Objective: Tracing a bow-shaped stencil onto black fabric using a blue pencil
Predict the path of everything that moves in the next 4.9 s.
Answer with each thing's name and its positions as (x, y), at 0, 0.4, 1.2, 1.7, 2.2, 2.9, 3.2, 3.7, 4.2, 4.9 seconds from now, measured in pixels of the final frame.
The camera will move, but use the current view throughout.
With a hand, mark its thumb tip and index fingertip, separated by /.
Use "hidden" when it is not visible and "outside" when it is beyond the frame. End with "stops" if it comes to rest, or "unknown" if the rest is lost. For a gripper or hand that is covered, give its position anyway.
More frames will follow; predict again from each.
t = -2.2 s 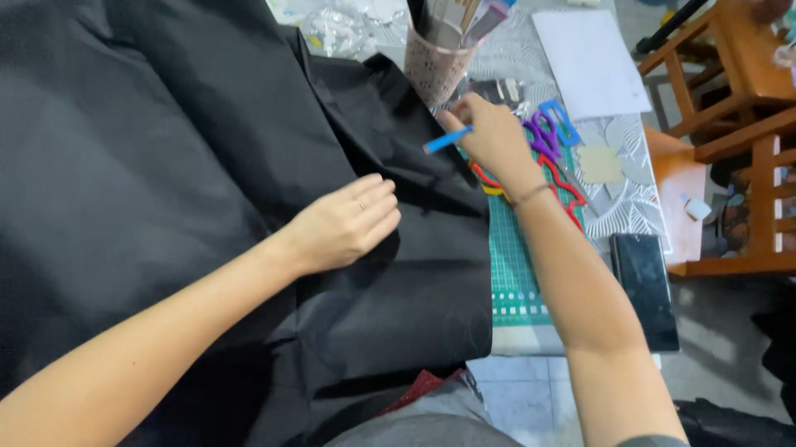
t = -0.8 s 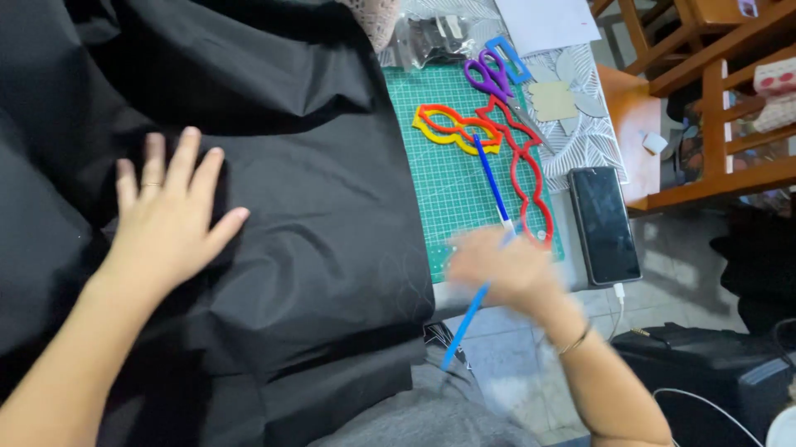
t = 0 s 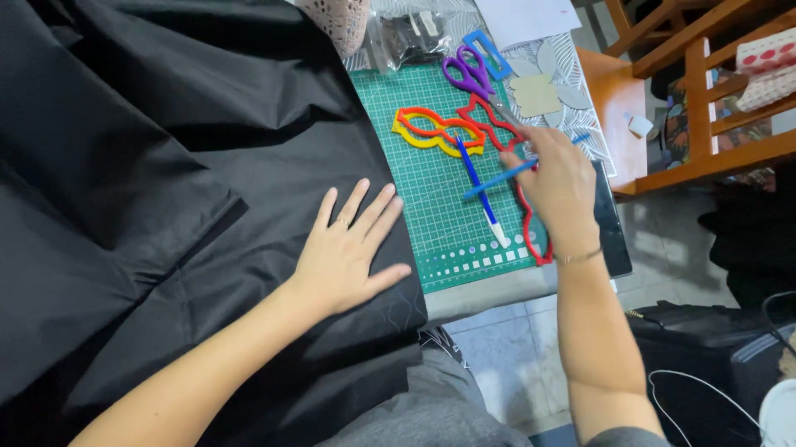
light blue pencil: (525, 166) (519, 151) (427, 268) (439, 291) (443, 298) (443, 288) stops
red bow stencil with notched ends: (490, 122) (488, 124) (386, 219) (385, 227) (390, 230) (389, 224) stops
black fabric: (205, 211) (193, 238) (205, 241) stops
left hand: (410, 273)/(400, 203) (372, 215)/(371, 162) (395, 270)/(363, 173) (388, 280)/(371, 193) (389, 282)/(371, 189) (391, 273)/(368, 187) (392, 277)/(368, 189) (392, 270)/(367, 186) stops
right hand: (498, 157)/(516, 132) (495, 151)/(517, 136) (403, 237)/(402, 225) (412, 267)/(409, 246) (420, 273)/(413, 256) (419, 263)/(413, 249) (420, 268)/(415, 251) (418, 262)/(413, 247) stops

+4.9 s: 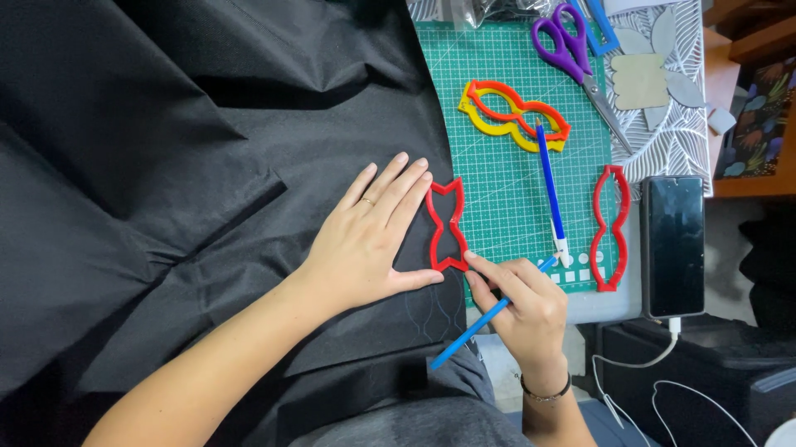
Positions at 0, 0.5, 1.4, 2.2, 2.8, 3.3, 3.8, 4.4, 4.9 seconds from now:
light blue pencil: (495, 310) (495, 310) (493, 309) (557, 235) (529, 196) (524, 208) (531, 203) (535, 230) (526, 234)
right hand: (472, 272)/(470, 255) (473, 272)/(471, 254) (469, 272)/(467, 257) (482, 195)/(489, 190) (442, 184)/(454, 190) (440, 191)/(454, 196) (444, 200)/(462, 209) (446, 225)/(466, 234) (440, 250)/(460, 253)

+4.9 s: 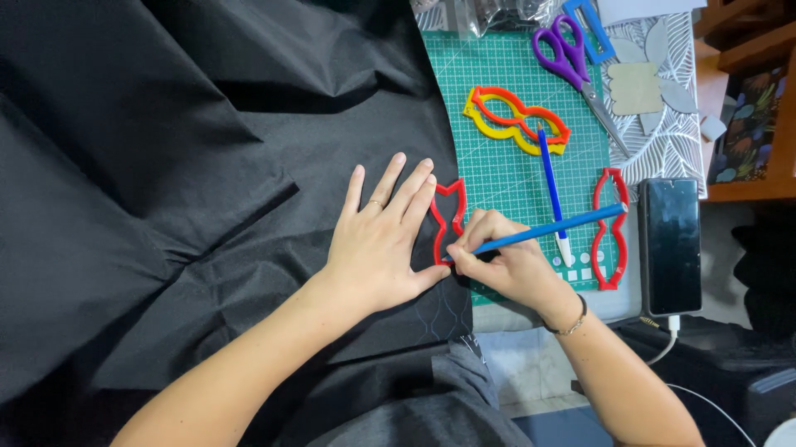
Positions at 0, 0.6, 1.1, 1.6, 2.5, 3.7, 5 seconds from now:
light blue pencil: (535, 233) (547, 217) (529, 196) (536, 200) (546, 183) (558, 169) (529, 216)
right hand: (451, 250)/(471, 253) (461, 216)/(479, 224) (442, 191)/(457, 195) (454, 187)/(471, 196) (462, 179)/(476, 190) (481, 202)/(499, 177) (458, 239)/(468, 247)

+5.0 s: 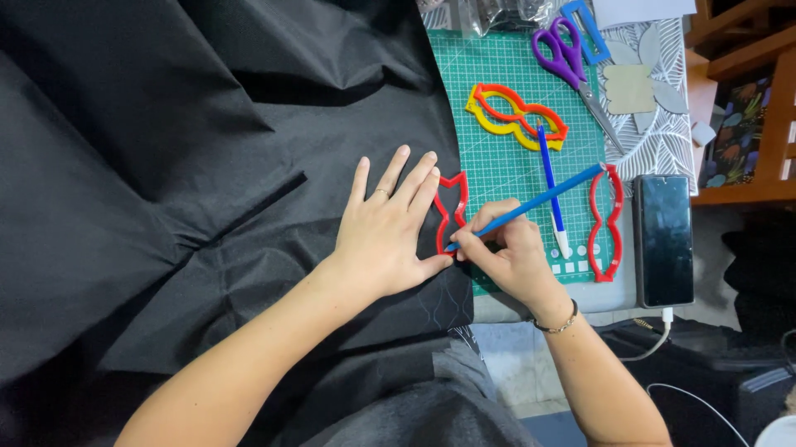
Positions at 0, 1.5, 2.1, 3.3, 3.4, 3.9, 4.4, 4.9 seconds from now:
light blue pencil: (526, 207) (538, 212) (502, 220) (526, 213) (529, 217) (534, 212) (531, 177) (524, 186)
right hand: (458, 230)/(467, 238) (472, 226)/(488, 237) (468, 238)/(473, 238) (463, 217)/(476, 221) (460, 214)/(476, 219) (460, 208)/(484, 215) (464, 186)/(485, 187) (458, 188)/(477, 193)

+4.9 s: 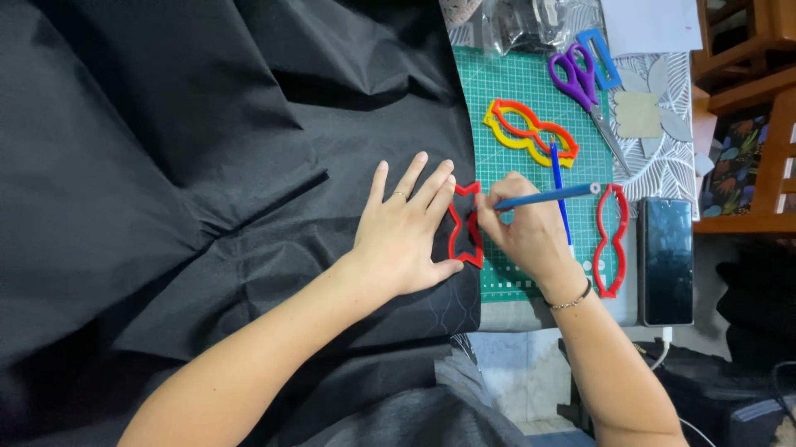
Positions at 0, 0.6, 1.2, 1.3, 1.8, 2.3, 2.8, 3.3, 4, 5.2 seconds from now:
light blue pencil: (537, 199) (539, 218) (544, 191) (539, 187) (541, 201) (540, 238) (663, 295) (541, 305) (496, 300) (500, 305)
red bow stencil with notched ends: (465, 225) (465, 224) (465, 223) (465, 223) (466, 223) (466, 224) (439, 218) (438, 232) (443, 229) (447, 232)
left hand: (459, 268)/(449, 183) (459, 269)/(449, 183) (460, 268)/(450, 184) (460, 269)/(450, 184) (459, 268)/(450, 183) (459, 269)/(451, 183) (436, 271)/(420, 176) (434, 285)/(417, 188) (433, 272)/(428, 184) (437, 280)/(438, 188)
right hand: (473, 197)/(492, 203) (470, 217)/(487, 221) (477, 196)/(497, 198) (476, 186)/(495, 189) (471, 208)/(489, 210) (478, 243)/(494, 244) (590, 256)/(606, 261) (527, 259)/(509, 240) (464, 272)/(460, 262) (468, 277)/(462, 268)

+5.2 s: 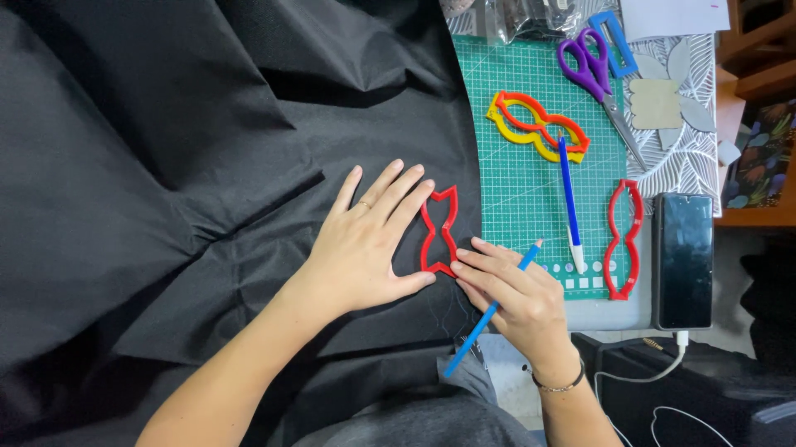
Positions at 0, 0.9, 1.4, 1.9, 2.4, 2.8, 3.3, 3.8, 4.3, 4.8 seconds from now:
light blue pencil: (494, 308) (540, 179) (525, 203) (532, 216) (534, 222) (518, 234) (524, 225) (531, 206) (516, 207) (520, 223)
right hand: (461, 278)/(454, 269) (477, 192)/(489, 186) (455, 194)/(474, 197) (457, 213)/(476, 221) (457, 220)/(477, 228) (445, 246)/(467, 248) (450, 230)/(469, 236) (461, 209)/(480, 217) (442, 197)/(461, 199) (453, 203)/(472, 210)

